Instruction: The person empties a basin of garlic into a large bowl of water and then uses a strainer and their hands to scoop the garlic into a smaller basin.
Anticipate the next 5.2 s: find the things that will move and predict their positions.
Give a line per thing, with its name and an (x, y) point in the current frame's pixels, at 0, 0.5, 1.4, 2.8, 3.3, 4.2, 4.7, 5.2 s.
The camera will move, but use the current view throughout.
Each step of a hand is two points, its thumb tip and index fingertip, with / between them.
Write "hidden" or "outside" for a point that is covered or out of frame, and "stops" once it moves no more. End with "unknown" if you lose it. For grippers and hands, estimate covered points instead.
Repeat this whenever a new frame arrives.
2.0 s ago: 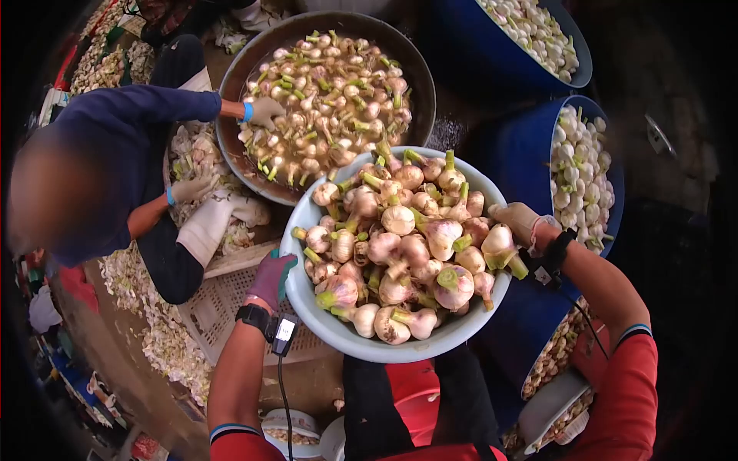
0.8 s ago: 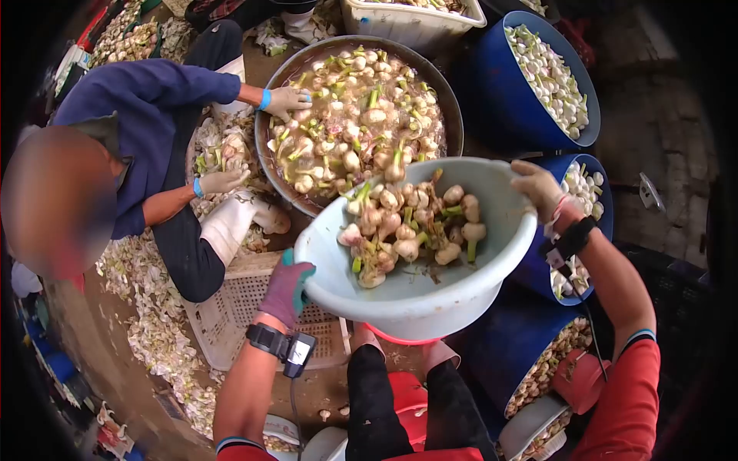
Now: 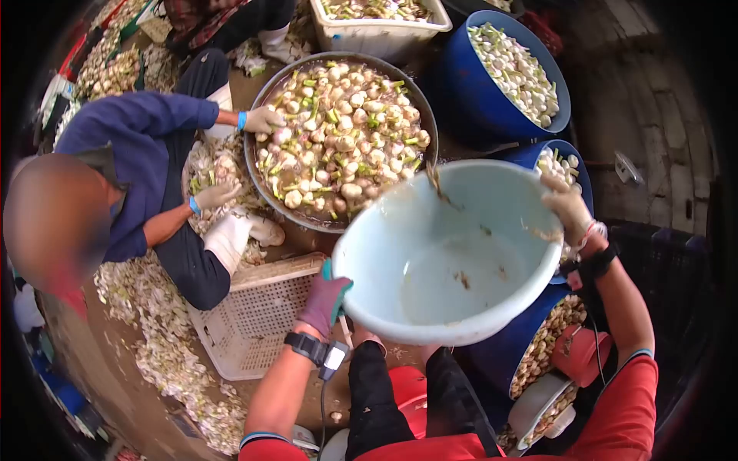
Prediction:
large light blue basin: (447, 254) (433, 340) (445, 381) (450, 417) (455, 422) stops
single garlic bulb: hidden hidden (498, 443) (498, 443) (478, 410) (468, 449) outside hidden
left hand: (349, 280)/(338, 258) (392, 364)/(371, 325) (507, 418)/(518, 397) (490, 416)/(491, 403) (514, 367)/(512, 355) (509, 378)/(507, 376) (499, 405)/(498, 394) (502, 380)/(499, 373)
right hand: (544, 199)/(540, 177) (525, 360)/(526, 347) (442, 440)/(439, 436) (433, 416)/(434, 415) (450, 383)/(443, 378) (435, 417)/(434, 420) (403, 445)/(396, 444) (409, 434)/(402, 431)

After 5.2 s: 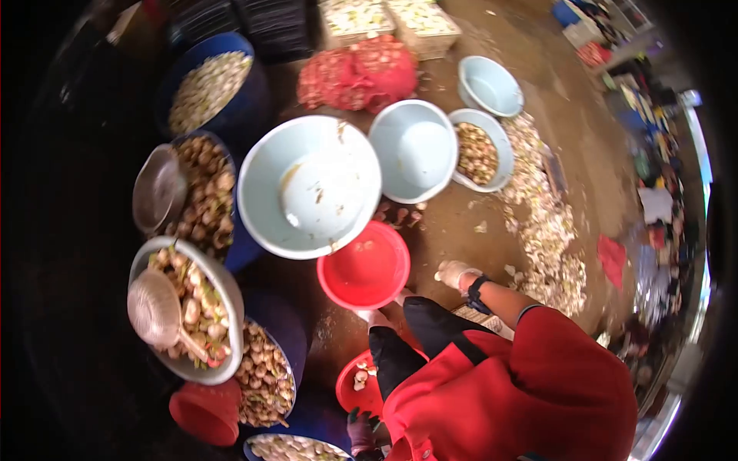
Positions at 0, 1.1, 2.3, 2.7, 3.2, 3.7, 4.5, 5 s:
medium light blue basin: (412, 151) (414, 145) (391, 137) stops
left hand: (365, 414)/(359, 407) (431, 298)/(422, 298) (440, 324)/(430, 322) (422, 393)/(412, 391) (432, 367)/(420, 367) (488, 347)/(480, 348) (425, 430)/(420, 427) (357, 442)/(353, 439)
right hand: (437, 277)/(440, 274) (442, 158)/(446, 164) (480, 220)/(480, 221) (488, 221)/(488, 218) (466, 196)/(469, 196) (370, 188)/(373, 187) (211, 369)/(212, 353) (194, 343)/(202, 338)

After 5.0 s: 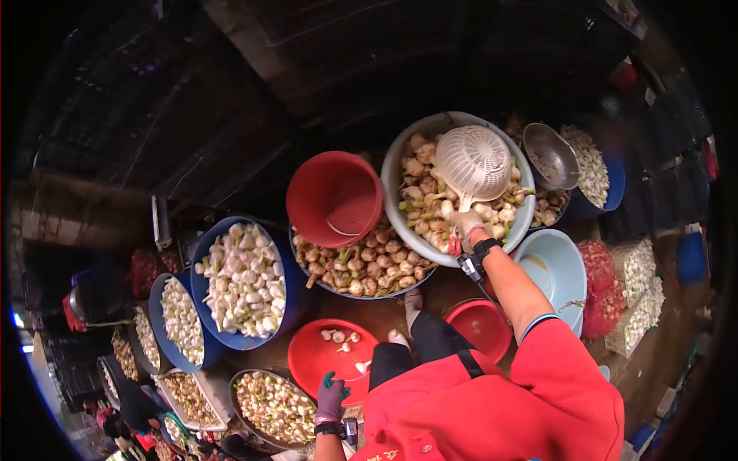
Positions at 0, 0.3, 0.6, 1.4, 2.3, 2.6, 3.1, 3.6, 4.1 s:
white plastic strainer: (474, 164) (493, 155) (606, 224) (565, 241) (569, 347) (545, 392) outside outside outside
large pale grey-blue basin: (458, 189) (458, 189) (458, 189) (464, 192) (489, 266) (495, 297) (497, 403) (512, 453) (525, 438)
batch of garlic bulbs: (452, 198) (452, 198) (452, 198) (466, 194) (490, 266) (496, 298) (501, 403) (513, 454) (526, 439)
left hand: (341, 383)/(334, 373) (351, 346)/(347, 335) (374, 278)/(371, 266) (405, 145)/(403, 141) (471, 193)/(468, 200) (487, 214)/(482, 223) (521, 342)/(515, 346) (547, 411)/(544, 410) (556, 403)/(553, 403)
right hand: (449, 209)/(450, 217) (490, 219)/(492, 217) (544, 239)/(547, 239) (518, 242)/(513, 241) (532, 323)/(523, 317) (517, 365)/(510, 358) (498, 451)/(493, 445) outside outside

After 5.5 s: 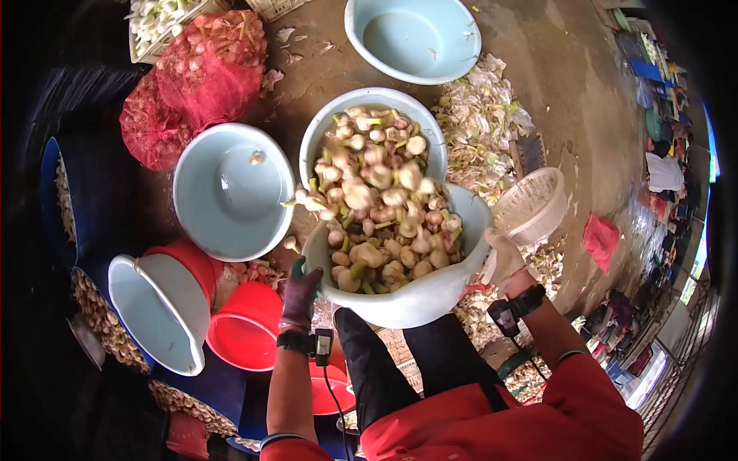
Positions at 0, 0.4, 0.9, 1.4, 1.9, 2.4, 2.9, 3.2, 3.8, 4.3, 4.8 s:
white plastic strainer: (528, 207) (538, 222) (576, 157) (579, 125) (594, 116) (639, 133) (639, 146) (638, 150) (533, 297) (144, 280) hidden
large pale grey-blue basin: (398, 254) (403, 256) (445, 224) (456, 219) (473, 221) (489, 225) (488, 224) (485, 237) (367, 240) (278, 225) (149, 83)
batch of garlic bulbs: (386, 225) (394, 229) (415, 193) (425, 188) (419, 185) (412, 178) (363, 166) stops
left hand: (322, 271)/(308, 255) (333, 305)/(317, 283) (385, 298)/(363, 277) (401, 299)/(385, 277) (412, 297)/(396, 274) (421, 305)/(400, 281) (424, 304)/(407, 286) (423, 316)/(412, 294) (303, 370)/(285, 346) (274, 424)/(270, 411) (290, 418)/(285, 407)
right hand: (489, 230)/(476, 229) (488, 258)/(473, 267) (528, 234)/(515, 222) (525, 213)/(515, 223) (541, 192)/(526, 188) (578, 223)/(564, 221) (580, 237)/(569, 224) (578, 236)/(558, 239) (440, 346)/(409, 329) (185, 324)/(189, 279) (78, 107)/(83, 110)

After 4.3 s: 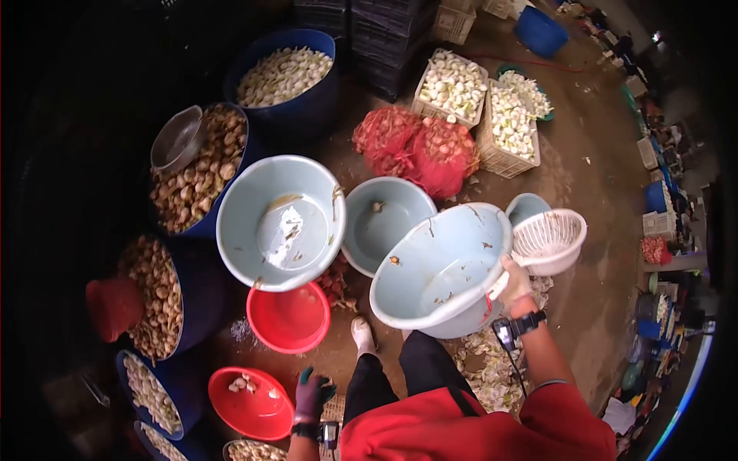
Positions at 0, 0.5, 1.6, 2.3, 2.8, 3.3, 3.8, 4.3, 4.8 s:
white plastic strainer: (547, 242) (553, 151) (250, 331) (214, 333) (191, 306) (169, 284) (160, 250) (174, 209) (144, 225)
large pale grey-blue basin: (442, 269) (444, 136) (412, 137) stops
small dull red bucket: (114, 308) (114, 308) (114, 308) (114, 308) (114, 308) (113, 310) (97, 228) (134, 171) (134, 171)
left hand: (320, 377)/(313, 368) (343, 381)/(332, 372) (319, 445)/(312, 439) (219, 441)/(217, 435) (115, 369)/(122, 366) (124, 337)/(125, 337) (95, 264)/(95, 260) (124, 191)/(129, 191) (124, 217)/(131, 221)
right hand: (505, 255)/(496, 247) (502, 151)/(499, 152) (296, 375)/(308, 378) (239, 363)/(244, 366) (204, 341)/(208, 346) (171, 319)/(172, 325) (159, 284)/(160, 291) (166, 239)/(167, 248) (139, 249)/(143, 255)

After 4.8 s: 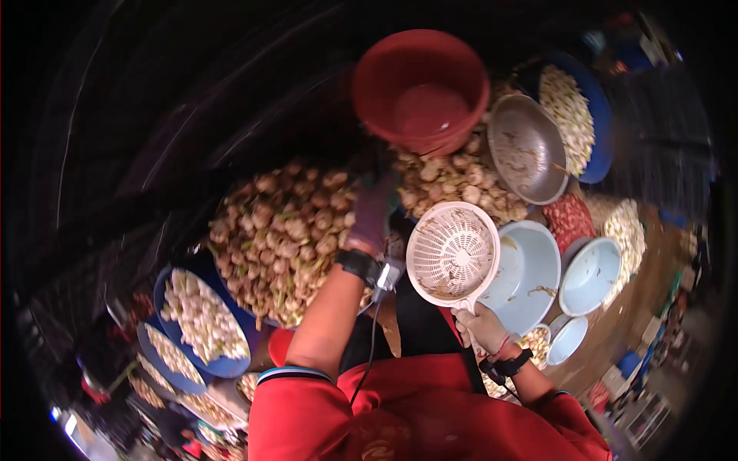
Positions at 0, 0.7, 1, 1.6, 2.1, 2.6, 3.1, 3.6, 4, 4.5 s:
white plastic strainer: (453, 254) (343, 291) (334, 299) (323, 296) (335, 290) (338, 278) (344, 259) (348, 261) (350, 261) (351, 249)
left hand: (391, 182)/(380, 177) (358, 323)/(356, 320) (363, 326)/(367, 320) (273, 302)/(255, 293) (287, 295)/(265, 279) (300, 303)/(272, 286) (304, 291)/(282, 272) (311, 295)/(287, 272) (263, 292)/(246, 280) (305, 294)/(295, 269)
right hand: (457, 311)/(455, 318) (361, 308)/(369, 300) (336, 312)/(338, 290) (326, 302)/(346, 291) (341, 305)/(358, 284) (337, 297)/(368, 262) (344, 280)/(363, 243) (352, 282)/(369, 248) (357, 280)/(368, 264) (356, 267)/(358, 262)

